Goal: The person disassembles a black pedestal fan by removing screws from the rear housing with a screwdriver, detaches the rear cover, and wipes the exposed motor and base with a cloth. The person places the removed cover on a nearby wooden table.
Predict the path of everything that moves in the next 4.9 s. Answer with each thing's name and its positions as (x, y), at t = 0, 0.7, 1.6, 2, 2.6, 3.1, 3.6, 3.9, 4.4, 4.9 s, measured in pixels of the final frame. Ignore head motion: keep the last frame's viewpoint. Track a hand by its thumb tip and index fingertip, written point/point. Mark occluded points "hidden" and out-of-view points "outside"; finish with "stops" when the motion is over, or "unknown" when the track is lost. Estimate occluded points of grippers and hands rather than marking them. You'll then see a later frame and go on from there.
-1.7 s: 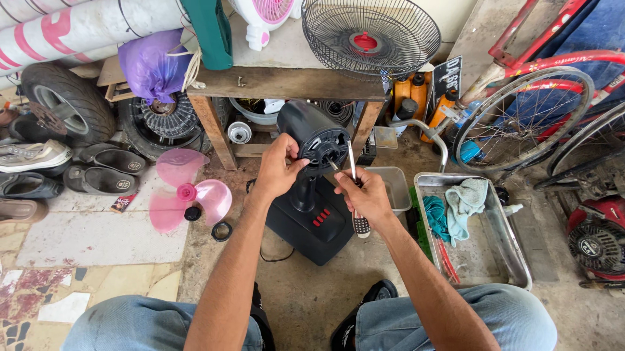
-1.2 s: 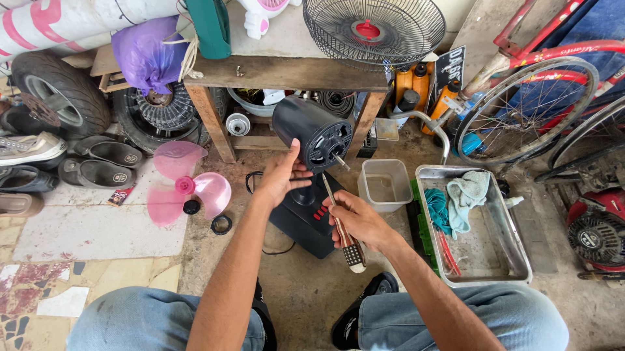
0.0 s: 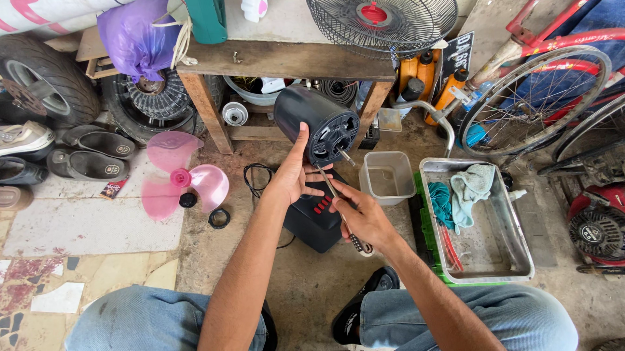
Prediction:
screwdriver with dotted grip: (347, 219) (353, 203) (351, 197) (324, 221) (333, 224) (325, 221) (317, 221) (305, 220) stops
right hand: (336, 202)/(331, 179) (342, 196)/(332, 179) (336, 187)/(324, 176) (319, 199)/(318, 183) (331, 208)/(332, 187) (324, 206)/(325, 186) (317, 206)/(320, 185) (312, 203)/(313, 184) stops

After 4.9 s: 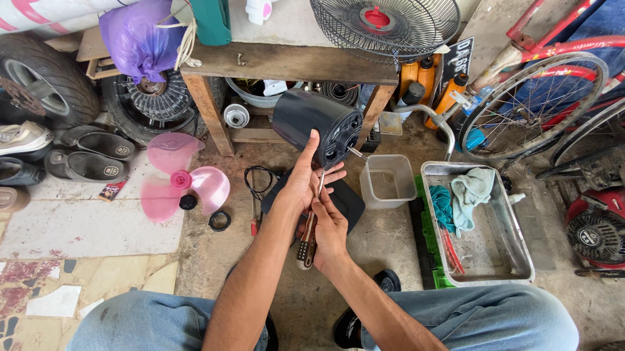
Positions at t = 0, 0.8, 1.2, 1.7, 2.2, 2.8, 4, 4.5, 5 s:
screwdriver with dotted grip: (311, 225) (313, 226) (320, 223) (311, 223) (323, 219) (346, 201) (359, 200) (368, 192) (375, 175)
left hand: (311, 136)/(335, 153) (330, 129)/(301, 115) (351, 143)/(341, 102) (348, 145)/(339, 108) (347, 144)/(339, 107) (346, 146)/(337, 108) (352, 135)/(338, 109) (353, 134)/(340, 108) (344, 122)/(342, 110)
right hand: (317, 201)/(316, 185) (319, 202)/(315, 187) (324, 201)/(320, 189) (320, 198)/(311, 189) (324, 200)/(319, 189) (338, 196)/(334, 186) (342, 187)/(335, 182) (348, 186)/(340, 180) (351, 180)/(338, 166)

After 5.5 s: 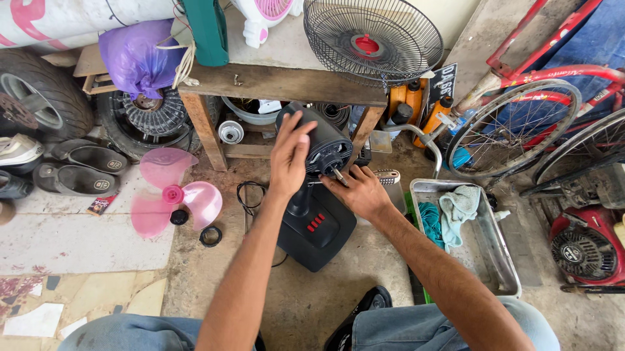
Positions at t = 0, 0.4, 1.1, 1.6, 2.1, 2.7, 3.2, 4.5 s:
screwdriver with dotted grip: (359, 178) (358, 193) (325, 223) (321, 236) (321, 233) (318, 233) (311, 225) (319, 233)
left hand: (305, 138)/(310, 125) (308, 187)/(304, 174) (341, 149)/(337, 120) (342, 143)/(337, 123) (342, 143)/(336, 124) (342, 142)/(336, 122) (340, 143)/(334, 125) (340, 146)/(334, 127)
right hand: (335, 191)/(322, 177) (338, 191)/(327, 177) (317, 203)/(316, 204) (321, 211)/(315, 202) (317, 206)/(316, 193) (316, 203)/(312, 192) (310, 202)/(309, 189) (311, 201)/(307, 193)

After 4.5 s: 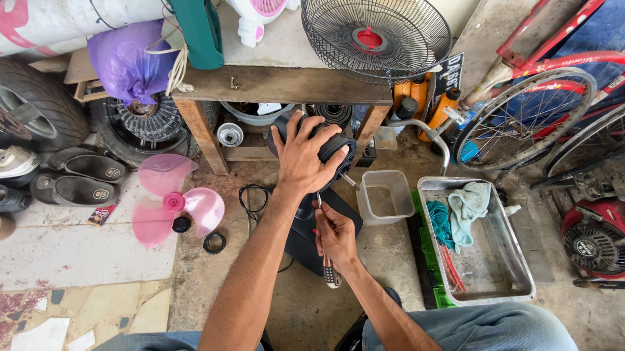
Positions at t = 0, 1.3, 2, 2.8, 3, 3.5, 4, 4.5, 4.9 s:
screwdriver with dotted grip: (326, 245) (357, 210) (351, 213) (332, 239) (348, 219) (357, 217) (355, 203) stops
left hand: (346, 154)/(339, 134) (346, 155)/(342, 132) (337, 142)/(338, 131) (346, 145)/(338, 132) (345, 143)/(338, 132) (344, 141)/(336, 129) (345, 144)/(337, 131) (345, 143)/(337, 131) (305, 169)/(298, 151)
right hand: (317, 211)/(312, 202) (334, 195)/(327, 207) (327, 198)/(329, 194) (320, 207)/(320, 199) (326, 202)/(326, 196) (327, 200)/(327, 192) (328, 194)/(328, 197) stops

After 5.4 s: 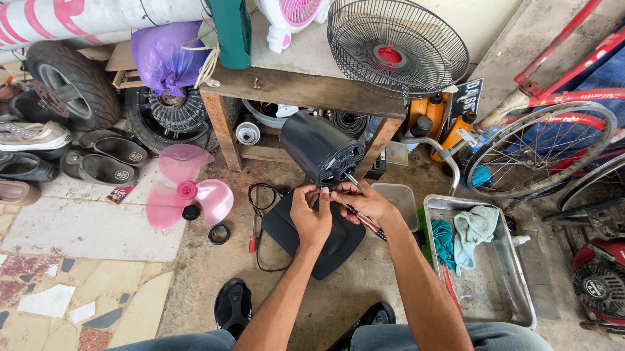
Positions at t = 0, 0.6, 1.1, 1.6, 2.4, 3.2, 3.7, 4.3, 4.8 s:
screwdriver with dotted grip: (357, 214) (360, 214) (350, 230) (341, 236) (355, 239) (354, 233) (352, 243) (371, 216) (372, 217)
left hand: (327, 189)/(316, 187) (319, 184)/(315, 184) (313, 187)/(313, 189) (324, 187)/(313, 190) (323, 193)/(320, 194) (321, 191)/(322, 194) (318, 190)/(320, 192) (324, 191)/(314, 193) (325, 184)/(309, 192)
right hand: (331, 194)/(332, 199) (331, 194)/(336, 195) (327, 195)/(326, 205) (327, 198)/(324, 206) (339, 205)/(325, 205) (336, 202)/(325, 206) (345, 205)/(336, 213) (359, 182)/(359, 169) (353, 185)/(362, 184)

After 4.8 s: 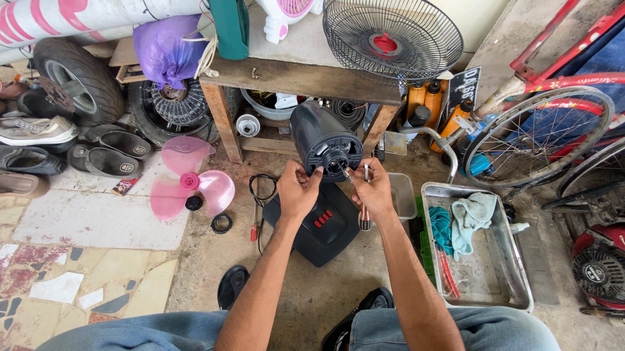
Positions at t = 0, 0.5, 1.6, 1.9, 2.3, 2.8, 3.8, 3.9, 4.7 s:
screwdriver with dotted grip: (366, 200) (370, 198) (374, 193) (374, 194) (381, 192) (363, 191) (329, 214) (329, 214) (310, 217)
left hand: (320, 169)/(304, 177) (322, 170)/(307, 177) (316, 158)/(310, 143) (314, 154)/(310, 143) (314, 153)/(306, 148) (310, 158)/(300, 150) (330, 145)/(317, 102) (330, 145)/(316, 102) (334, 145)/(309, 106)
right hand: (347, 169)/(357, 168) (353, 173)/(365, 176) (359, 161)/(360, 149) (363, 164)/(362, 149) (360, 161)/(367, 148) (363, 156)/(354, 163) (322, 183)/(319, 160) (323, 184)/(319, 159) (314, 187)/(325, 161)

